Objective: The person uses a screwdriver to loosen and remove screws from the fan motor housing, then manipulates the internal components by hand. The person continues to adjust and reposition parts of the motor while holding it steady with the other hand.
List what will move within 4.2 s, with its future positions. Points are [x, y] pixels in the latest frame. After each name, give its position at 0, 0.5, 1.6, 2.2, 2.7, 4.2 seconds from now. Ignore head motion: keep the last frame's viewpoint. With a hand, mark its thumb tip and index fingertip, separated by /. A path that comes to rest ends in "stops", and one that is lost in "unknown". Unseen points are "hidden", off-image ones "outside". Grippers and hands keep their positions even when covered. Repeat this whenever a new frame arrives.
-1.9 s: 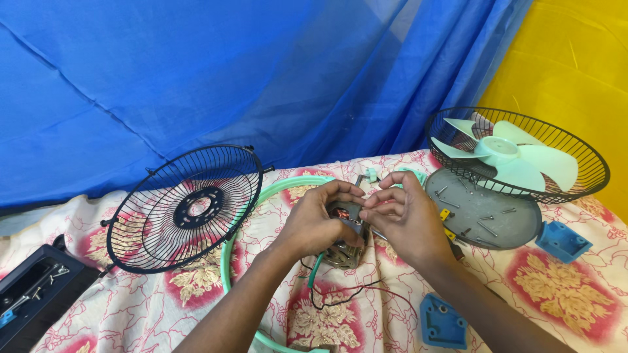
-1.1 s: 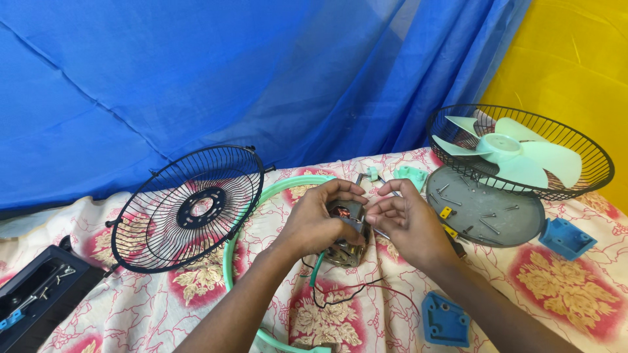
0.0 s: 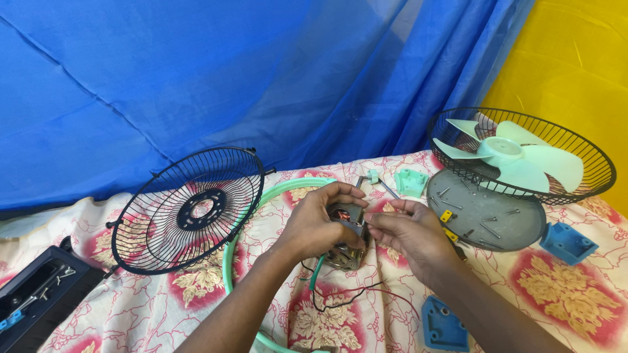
left hand: [361, 247]/[361, 200] [359, 248]/[360, 201] [360, 247]/[361, 200] [362, 248]/[363, 200] [362, 246]/[362, 200] [356, 245]/[365, 217]
right hand: [374, 216]/[380, 206] [370, 217]/[380, 195] [370, 216]/[379, 196] [371, 215]/[394, 205] [374, 222]/[393, 208] [374, 222]/[386, 210]

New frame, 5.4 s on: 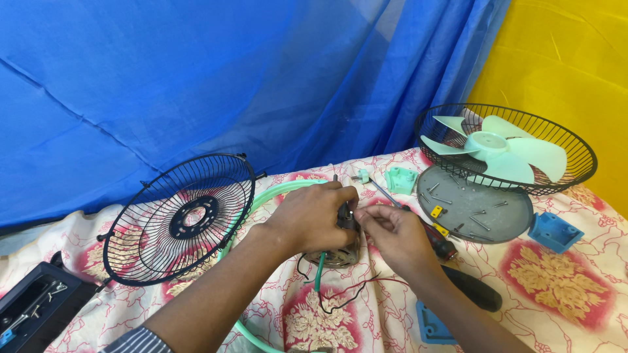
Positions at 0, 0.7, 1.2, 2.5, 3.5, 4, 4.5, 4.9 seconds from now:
left hand: [351, 234]/[348, 209] [352, 210]/[351, 208] [353, 211]/[352, 205] [342, 230]/[341, 216] [345, 246]/[357, 217] [343, 249]/[358, 196] [345, 251]/[367, 173] [346, 250]/[366, 177]
right hand: [360, 217]/[356, 216] [356, 242]/[358, 219] [358, 239]/[354, 220] [356, 241]/[352, 212] [358, 223]/[358, 223] [357, 229]/[357, 228] stops

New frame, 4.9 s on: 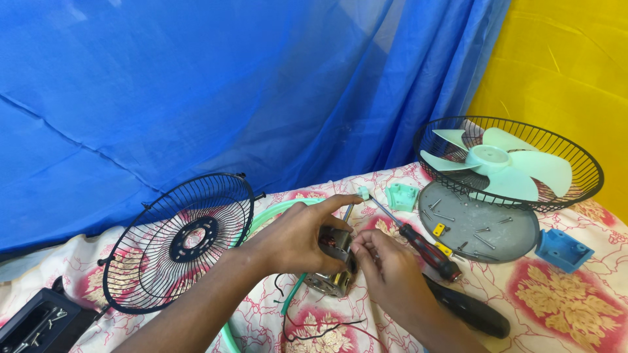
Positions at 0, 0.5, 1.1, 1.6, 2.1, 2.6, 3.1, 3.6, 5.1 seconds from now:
black-handled screwdriver: [456, 305] [456, 305] [456, 305] [456, 305] [456, 305] [456, 305] hidden hidden [422, 291]
left hand: [340, 275]/[360, 197] [339, 273]/[359, 201] [337, 272]/[356, 204] [338, 272]/[355, 200] [337, 271]/[355, 201] [337, 273]/[358, 200] [335, 272]/[356, 196] [337, 277]/[356, 200] [335, 256]/[339, 229]
right hand: [357, 252]/[358, 248] [349, 245]/[349, 246] [351, 243]/[357, 251] [355, 244]/[354, 243] [354, 245]/[362, 232] [355, 245]/[356, 229] [347, 235]/[360, 227] [365, 243]/[374, 237] [402, 262]/[404, 254]

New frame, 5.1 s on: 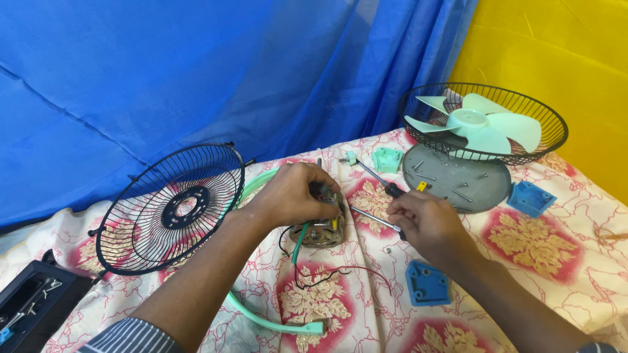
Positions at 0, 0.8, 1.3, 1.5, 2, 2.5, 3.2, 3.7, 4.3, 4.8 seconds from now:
metal fan motor with wires: [319, 218] [314, 236] [311, 240] [315, 238] [312, 233] [312, 236] [314, 235] [313, 230] [316, 231] [318, 231]
black-handled screwdriver: [412, 236] [445, 251] stops
left hand: [332, 216]/[333, 193] [328, 256]/[319, 195] [329, 259]/[314, 191] [330, 257]/[316, 184] [330, 252]/[314, 180] [329, 256]/[317, 184] [330, 253]/[318, 184] [328, 245]/[319, 196] [331, 248]/[322, 188] [334, 248]/[321, 184]
right hand: [392, 220]/[393, 213] [345, 222]/[342, 212] [333, 232]/[331, 226] [330, 227]/[332, 223] [324, 225]/[332, 219] [338, 220]/[341, 213] [333, 220]/[340, 218] [339, 218]/[333, 213] [335, 221]/[332, 215] [333, 217]/[330, 214]

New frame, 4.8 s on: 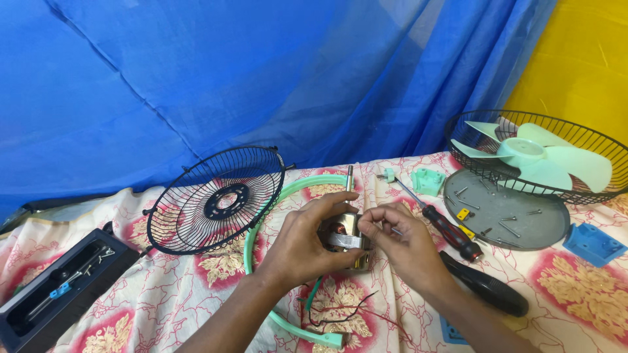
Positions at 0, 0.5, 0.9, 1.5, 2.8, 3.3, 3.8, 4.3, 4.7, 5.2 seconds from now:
left hand: [358, 258]/[353, 193] [365, 257]/[360, 193] [365, 254]/[360, 202] [364, 252]/[359, 202] [359, 258]/[356, 204] [353, 259]/[351, 205] stops
right hand: [362, 228]/[359, 224] [366, 227]/[364, 227] [370, 226]/[370, 225] [366, 227]/[365, 226] [370, 234]/[368, 225] [364, 231]/[377, 218] [355, 238]/[376, 224] [359, 229]/[384, 204] [364, 233]/[383, 210] [360, 226]/[387, 208]

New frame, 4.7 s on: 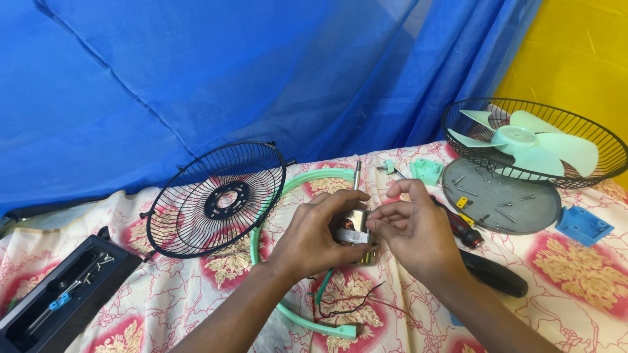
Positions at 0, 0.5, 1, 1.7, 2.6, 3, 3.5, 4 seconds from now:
left hand: [366, 251]/[360, 196] [363, 251]/[362, 196] [364, 248]/[361, 193] [368, 250]/[360, 201] [369, 254]/[362, 205] [369, 260]/[364, 209] [367, 266]/[358, 225] [361, 264]/[359, 214]
right hand: [375, 224]/[392, 201] [370, 217]/[395, 198] [375, 220]/[390, 199] [372, 229]/[383, 197] [375, 219]/[377, 219] [377, 228]/[376, 231] [369, 243]/[365, 237] [366, 245]/[368, 240]

